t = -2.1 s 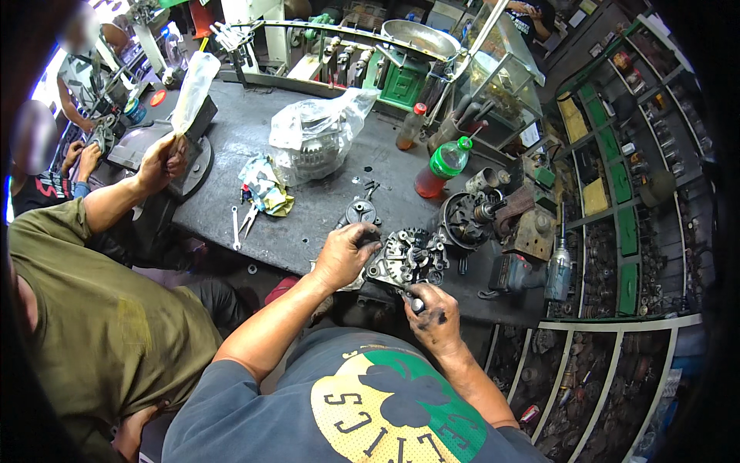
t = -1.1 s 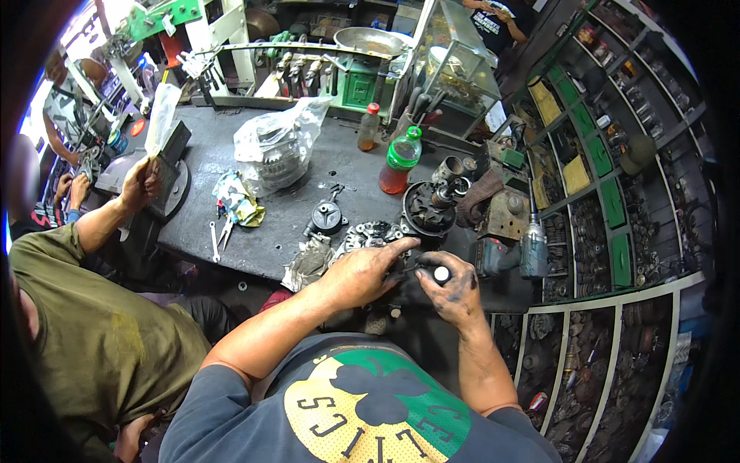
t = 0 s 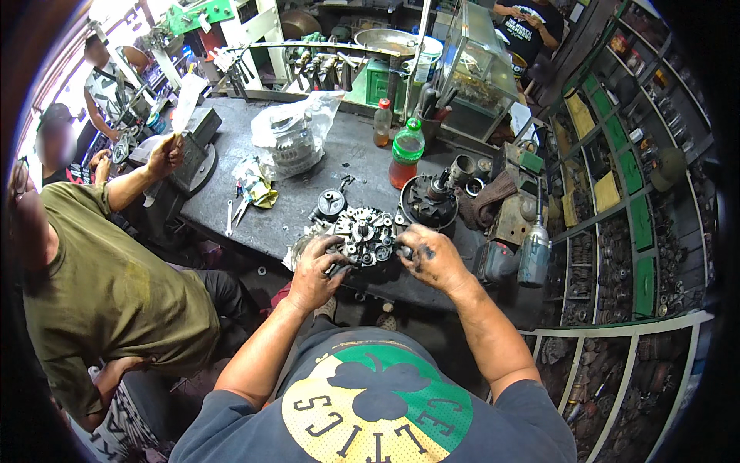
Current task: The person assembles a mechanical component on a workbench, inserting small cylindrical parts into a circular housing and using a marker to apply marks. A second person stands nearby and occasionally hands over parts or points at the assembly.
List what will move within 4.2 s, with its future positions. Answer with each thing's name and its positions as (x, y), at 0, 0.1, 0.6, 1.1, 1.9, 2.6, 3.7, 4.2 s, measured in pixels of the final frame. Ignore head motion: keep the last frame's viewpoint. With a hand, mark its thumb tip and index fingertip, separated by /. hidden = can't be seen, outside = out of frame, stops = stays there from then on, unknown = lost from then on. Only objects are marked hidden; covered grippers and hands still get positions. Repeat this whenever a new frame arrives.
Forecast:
round metal alternator housing: (364, 236) (364, 236) (366, 237) (368, 238) (364, 236) (359, 236) (355, 249) (361, 246)
dark-handled screwdriver with silver cap: (405, 251) (402, 259) (405, 263) (412, 263) (410, 248) (398, 245) (343, 223) (336, 237)
left hand: (344, 272)/(345, 261) (344, 274)/(345, 262) (346, 277)/(346, 265) (347, 278)/(345, 266) (343, 272)/(342, 261) (339, 272)/(336, 260) (360, 259)/(344, 205) (351, 254)/(341, 210)
right hand: (402, 256)/(400, 243) (401, 263)/(400, 252) (400, 261)/(398, 247) (398, 258)/(405, 252) (397, 249)/(402, 247) (405, 218)/(392, 218) (360, 242)/(345, 213) (337, 256)/(334, 224)

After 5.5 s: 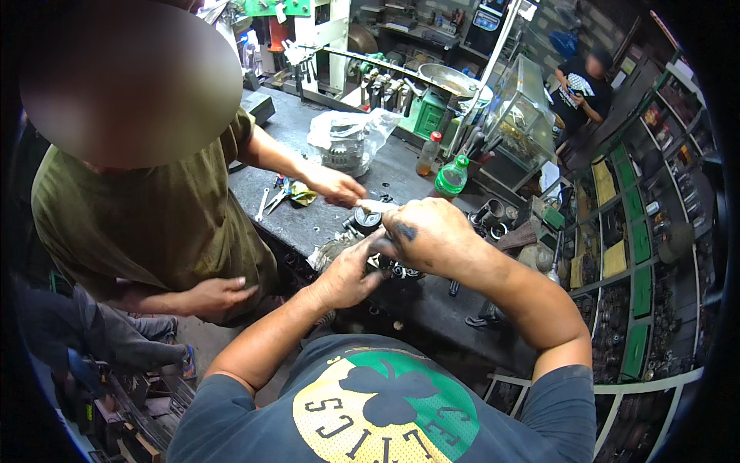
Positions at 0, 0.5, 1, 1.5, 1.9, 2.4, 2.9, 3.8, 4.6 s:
round metal alternator housing: (395, 266) (373, 254) (384, 257) (395, 260) (391, 258) (396, 258) (394, 260) (388, 260) (395, 262)
dark-handled screwdriver with silver cap: hidden hidden hidden (384, 246) (386, 244) (388, 242) hidden hidden (385, 274)
left hand: (386, 273)/(390, 238) (380, 272)/(374, 249) (381, 264)/(383, 233) (392, 275)/(393, 227) (392, 272)/(396, 233) (389, 268)/(394, 234) (387, 273)/(398, 244) (385, 275)/(386, 239) (366, 277)/(376, 240)
right hand: (384, 252)/(393, 232) (371, 264)/(380, 246) (385, 261)/(384, 240) (384, 267)/(391, 233) (391, 259)/(395, 234) (381, 259)/(391, 238) (382, 257)/(398, 239) (395, 265)/(396, 250) (355, 259)/(354, 243)

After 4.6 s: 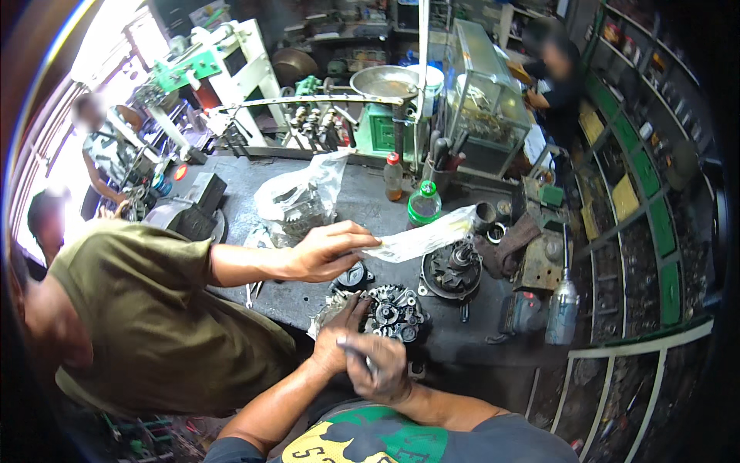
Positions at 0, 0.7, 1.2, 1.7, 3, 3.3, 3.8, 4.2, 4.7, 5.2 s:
round metal alternator housing: (393, 313) (394, 315) (395, 311) (394, 311) (382, 312) (383, 311) (382, 312) (382, 311) (380, 312) (370, 305)
dark-handled screwdriver with silver cap: (372, 365) (348, 355) (340, 363) (344, 363) (410, 323) (405, 325) (423, 318) (416, 320) (401, 328) hidden
left hand: (369, 336)/(366, 298) (366, 332)/(369, 294) (364, 337)/(364, 293) (368, 342)/(363, 293) (353, 333)/(378, 273) (353, 337)/(379, 272) (355, 340)/(379, 273) (356, 338)/(378, 272) (360, 329)/(378, 272) (401, 344)/(411, 296)
right hand: (337, 358)/(330, 344) (344, 378)/(312, 375) (341, 386)/(303, 379) (337, 385)/(301, 378) (411, 319)/(398, 314) (407, 320)/(396, 317) (423, 300)/(423, 295) (414, 303)/(415, 298) (382, 320)/(395, 307) (399, 353)/(391, 326)

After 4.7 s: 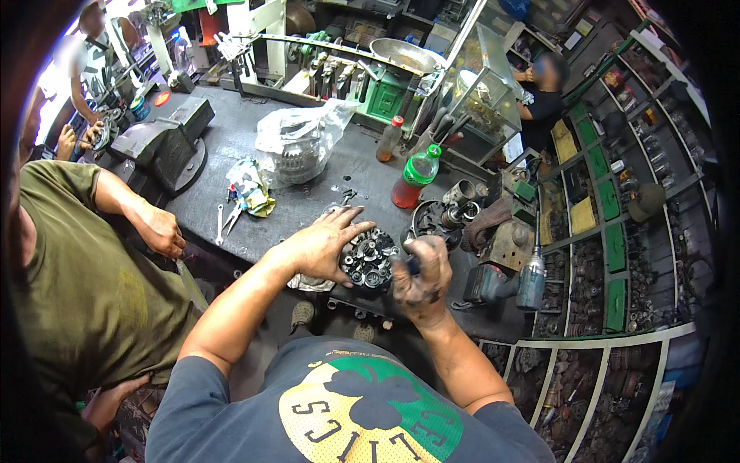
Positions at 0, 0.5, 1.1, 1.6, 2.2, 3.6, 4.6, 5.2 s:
round metal alternator housing: (369, 258) (368, 246) (361, 246) (358, 245) (360, 244) (364, 251) (371, 247) (370, 248)
left hand: (344, 275)/(375, 218) (392, 289)/(409, 242) (398, 291)/(408, 242) (399, 285)/(406, 241) (397, 282)/(408, 244) (391, 288)/(406, 254) (398, 296)/(407, 261) (397, 289)/(405, 252)
right hand: (391, 256)/(409, 242) (411, 287)/(407, 260) (400, 297)/(411, 265) (402, 282)/(417, 254) (403, 280)/(418, 258) (402, 290)/(421, 266) (400, 277)/(416, 261) (400, 283)/(414, 264)

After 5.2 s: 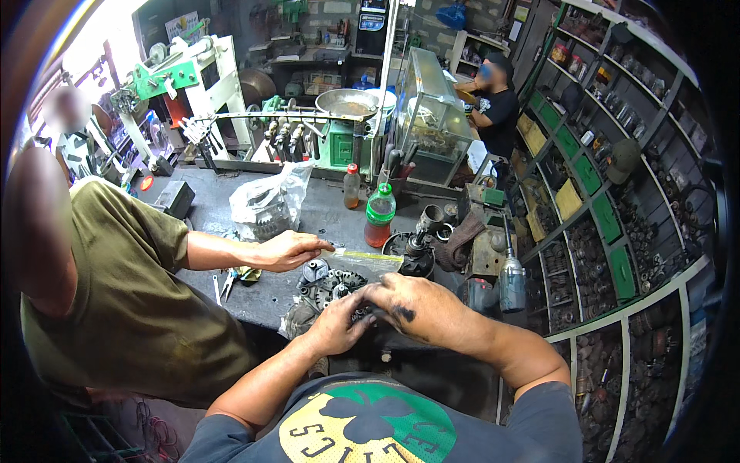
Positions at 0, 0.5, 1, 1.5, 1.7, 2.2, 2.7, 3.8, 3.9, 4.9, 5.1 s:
round metal alternator housing: (342, 292) (343, 291) (344, 300) (344, 299) (345, 303) (345, 300) (343, 305) (344, 311) (344, 309) (341, 305) (343, 312)
dark-handled screwdriver with silver cap: hidden hidden hidden (368, 311) (365, 309) (363, 312) (365, 310) (387, 322) (377, 315) (369, 325) (370, 343)
left hand: (376, 323)/(375, 288) (366, 322)/(365, 301) (338, 335)/(325, 271) (337, 338)/(327, 277) (331, 341)/(326, 280) (339, 336)/(330, 278) (341, 341)/(320, 282) (344, 345)/(314, 290) (337, 344)/(319, 283) (328, 337)/(324, 277) (330, 345)/(323, 284)
right hand: (367, 317)/(378, 297) (362, 320)/(371, 299) (368, 328)/(373, 309) (357, 316)/(338, 311) (346, 310)/(338, 284) (341, 324)/(332, 304) (337, 322)/(342, 304) (359, 323)/(370, 318) (349, 322)/(362, 313) (365, 344)/(360, 333) (353, 357)/(358, 344)

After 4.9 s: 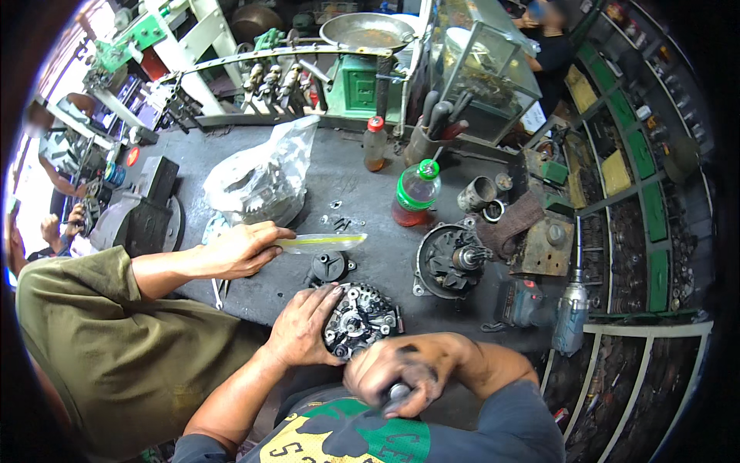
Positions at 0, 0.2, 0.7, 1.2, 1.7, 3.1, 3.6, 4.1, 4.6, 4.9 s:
round metal alternator housing: (361, 321) (363, 328) (361, 316) (364, 327) (359, 313) (370, 306) (368, 322) stops
dark-handled screwdriver with silver cap: (398, 392) (397, 413) (405, 383) (412, 390) (417, 400) (345, 388) (362, 406) (358, 414) (337, 416) (345, 400)
left hand: (346, 356)/(338, 287) (348, 364)/(337, 296) (356, 354)/(331, 291) (359, 361)/(332, 298) (339, 346)/(319, 297) (352, 336)/(352, 291) (364, 354)/(348, 304) (356, 346)/(348, 301) (347, 348)/(346, 305) (342, 339)/(345, 302)
right hand: (392, 422)/(386, 402) (376, 431)/(383, 414) (378, 402)/(386, 382) (383, 402)/(391, 392) (403, 417)/(395, 394) (341, 416)/(341, 405) (328, 403)/(341, 394) (324, 409)/(316, 389) (329, 434)/(311, 434) (322, 406)/(302, 385)

